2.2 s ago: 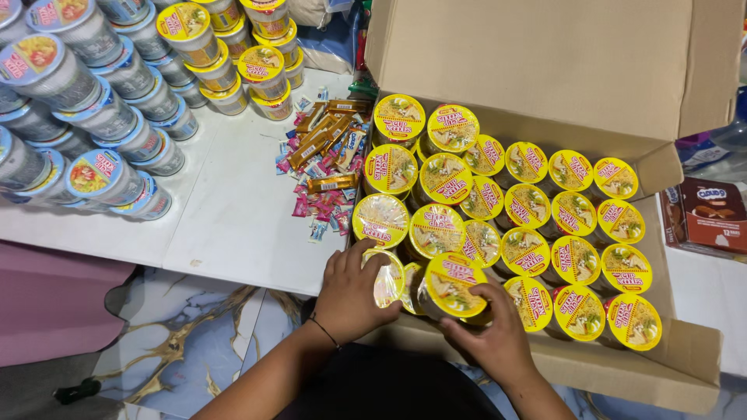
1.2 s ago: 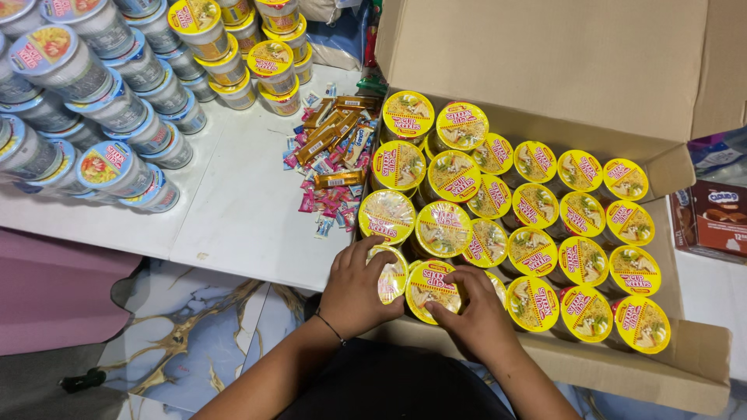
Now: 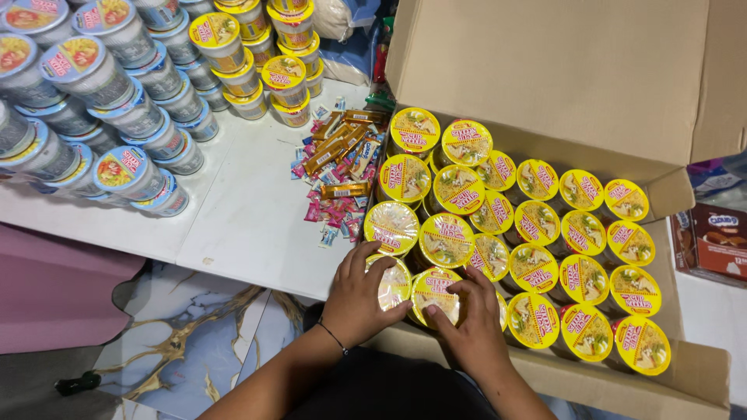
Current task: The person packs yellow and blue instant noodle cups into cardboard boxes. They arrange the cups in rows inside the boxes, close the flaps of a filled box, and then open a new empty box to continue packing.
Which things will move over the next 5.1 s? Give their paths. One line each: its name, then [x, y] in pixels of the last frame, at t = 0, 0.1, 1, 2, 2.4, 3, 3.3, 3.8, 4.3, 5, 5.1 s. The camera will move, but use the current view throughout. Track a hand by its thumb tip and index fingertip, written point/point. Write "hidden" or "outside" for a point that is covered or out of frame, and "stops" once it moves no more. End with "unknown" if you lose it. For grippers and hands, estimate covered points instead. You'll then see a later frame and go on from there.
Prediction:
yellow noodle cup: [438, 297] [438, 298] hidden hidden hidden [418, 292] stops
yellow noodle cup: [217, 39] [217, 39] [217, 39] [223, 45] [207, 40] [310, 155] [400, 240] [428, 304] [426, 301] [435, 301] [435, 302]
yellow noodle cup: [285, 78] [285, 78] [285, 78] [290, 83] [296, 77] [386, 178] [480, 256] [523, 275] [528, 179] [510, 153] [511, 155]
left hand: [406, 305]/[390, 261] [404, 303]/[390, 261] [253, 159]/[228, 133] [249, 70]/[213, 44] [237, 71]/[190, 38] [313, 193]/[293, 145] [410, 279]/[382, 230] [428, 343]/[405, 298] [427, 344]/[417, 288] [434, 346]/[424, 286] [435, 347]/[424, 285]
right hand: [431, 310]/[454, 285] [433, 310]/[456, 285] [313, 162]/[324, 132] [280, 100]/[302, 77] [285, 99]/[310, 74] [371, 212]/[400, 172] [460, 293]/[490, 247] [500, 305]/[534, 265] [508, 198]/[540, 170] [491, 174]/[519, 148] [489, 176]/[519, 147]

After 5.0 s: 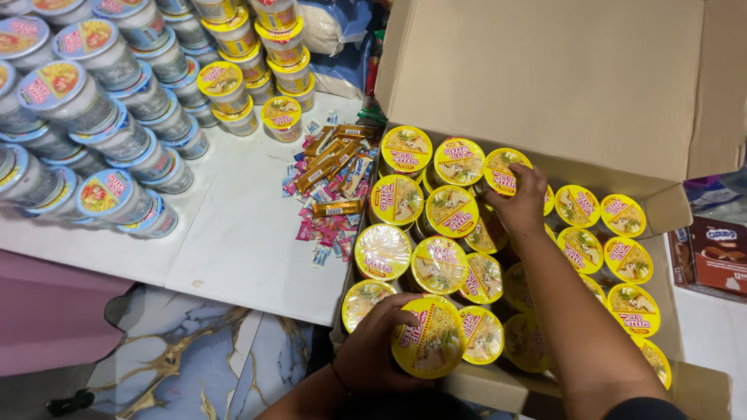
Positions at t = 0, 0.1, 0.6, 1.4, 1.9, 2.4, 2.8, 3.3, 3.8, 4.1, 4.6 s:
yellow noodle cup: [427, 337] [427, 338] [420, 338] [514, 219] [499, 216] [496, 224] stops
left hand: [428, 383]/[416, 321] [428, 385]/[416, 320] [420, 376]/[407, 326] [517, 246]/[498, 198] [500, 243]/[490, 196] [491, 214]/[480, 175] [340, 261]/[337, 249] [295, 260]/[297, 250] [244, 199]/[240, 181] [184, 22]/outside outside
right hand: [486, 195]/[514, 168] [485, 197]/[515, 168] [521, 273]/[568, 244] [509, 333]/[542, 307] [510, 335]/[538, 311] [510, 336]/[536, 312] [497, 330]/[505, 311] [401, 277]/[435, 238] [454, 238]/[485, 222] [331, 75]/[365, 40] [259, 6]/outside

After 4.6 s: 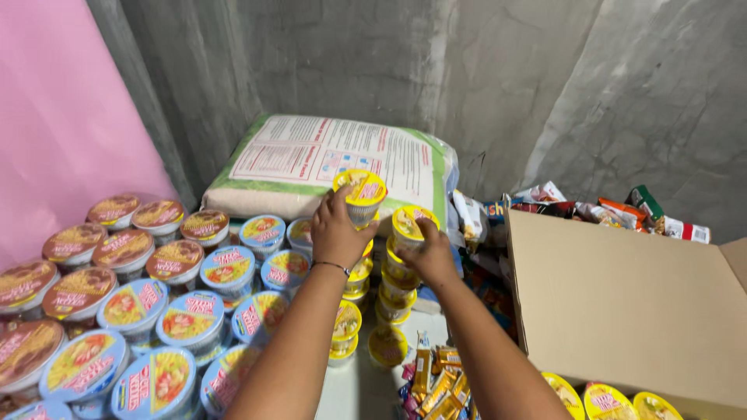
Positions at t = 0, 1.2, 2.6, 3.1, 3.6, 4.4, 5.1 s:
yellow noodle cup: [360, 194] outside outside outside outside outside outside
yellow noodle cup: [414, 229] outside outside stops
left hand: [376, 222]/[347, 183] outside outside outside outside outside outside
right hand: [399, 252]/[421, 221] outside outside outside outside outside outside

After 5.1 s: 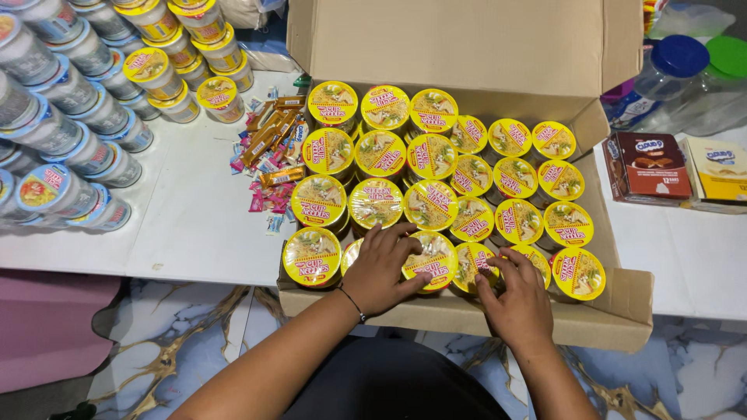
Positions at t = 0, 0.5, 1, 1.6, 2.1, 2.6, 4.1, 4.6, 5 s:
yellow noodle cup: outside outside outside outside outside outside [342, 270] [393, 277] [392, 258]
yellow noodle cup: [198, 16] [198, 16] [198, 16] [198, 16] [198, 16] outside [480, 291] [520, 297] [536, 219]
left hand: [428, 278]/[417, 250] [368, 294]/[358, 254] [373, 298]/[363, 261] [310, 257]/[308, 242] [110, 67]/[60, 29] outside [346, 310]/[331, 262] [392, 318]/[367, 273] [397, 296]/[371, 258]
right hand: [479, 279]/[491, 261] [481, 280]/[493, 262] [483, 282]/[494, 263] [479, 218]/[488, 206] [216, 61]/[225, 21] [196, 24]/outside [456, 323]/[501, 297] [496, 334]/[540, 306] [514, 249]/[555, 225]

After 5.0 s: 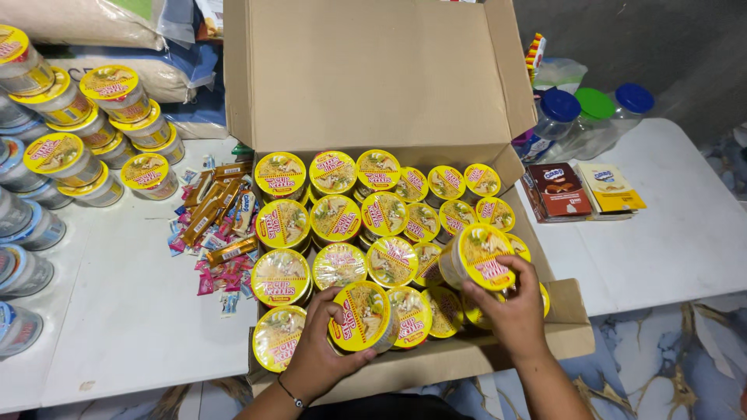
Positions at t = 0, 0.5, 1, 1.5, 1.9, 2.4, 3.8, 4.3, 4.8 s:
yellow noodle cup: [362, 317] [370, 306] [372, 303] [376, 288] [452, 200] [433, 199] [437, 210] stops
yellow noodle cup: [482, 258] [436, 171] [427, 166] stops
left hand: [372, 354]/[340, 321] [379, 342]/[352, 298] [379, 340]/[353, 288] [380, 316]/[360, 271] [456, 229]/[436, 188] [445, 222]/[420, 192] [405, 371]/[410, 349] outside/[403, 410] [231, 338]/[222, 318]
right hand: [468, 287]/[497, 260] [427, 190]/[448, 168] [420, 191]/[435, 167] [477, 276]/[488, 238] [477, 314]/[484, 282] [478, 313]/[483, 285] [476, 312]/[478, 303] [482, 314]/[485, 307] [405, 242]/[407, 228]

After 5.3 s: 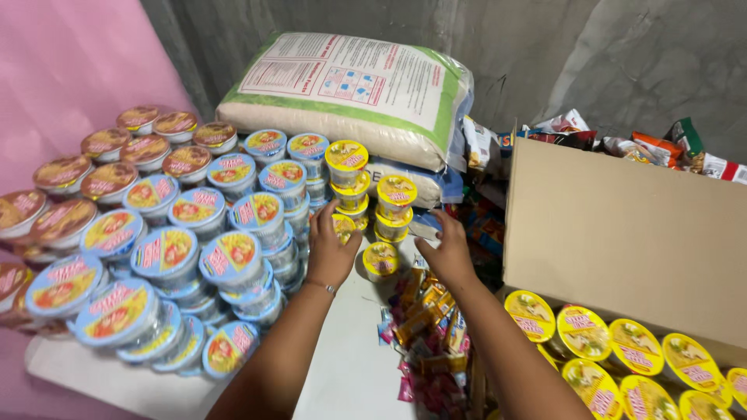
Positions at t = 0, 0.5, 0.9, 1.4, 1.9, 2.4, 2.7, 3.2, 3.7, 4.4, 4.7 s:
yellow noodle cup: [347, 162] [352, 168] [346, 175] [372, 262] [487, 413] outside outside outside outside outside outside
yellow noodle cup: [396, 196] [403, 202] [403, 203] [433, 267] [567, 402] outside outside outside outside outside outside
left hand: [358, 233]/[335, 202] [369, 193]/[345, 167] [366, 196]/[337, 181] [378, 286]/[357, 259] [477, 411]/[462, 376] outside outside outside outside outside outside
right hand: [416, 241]/[434, 210] [388, 224]/[409, 202] [388, 223]/[410, 208] [418, 300]/[446, 270] outside/[586, 393] outside outside outside outside outside outside

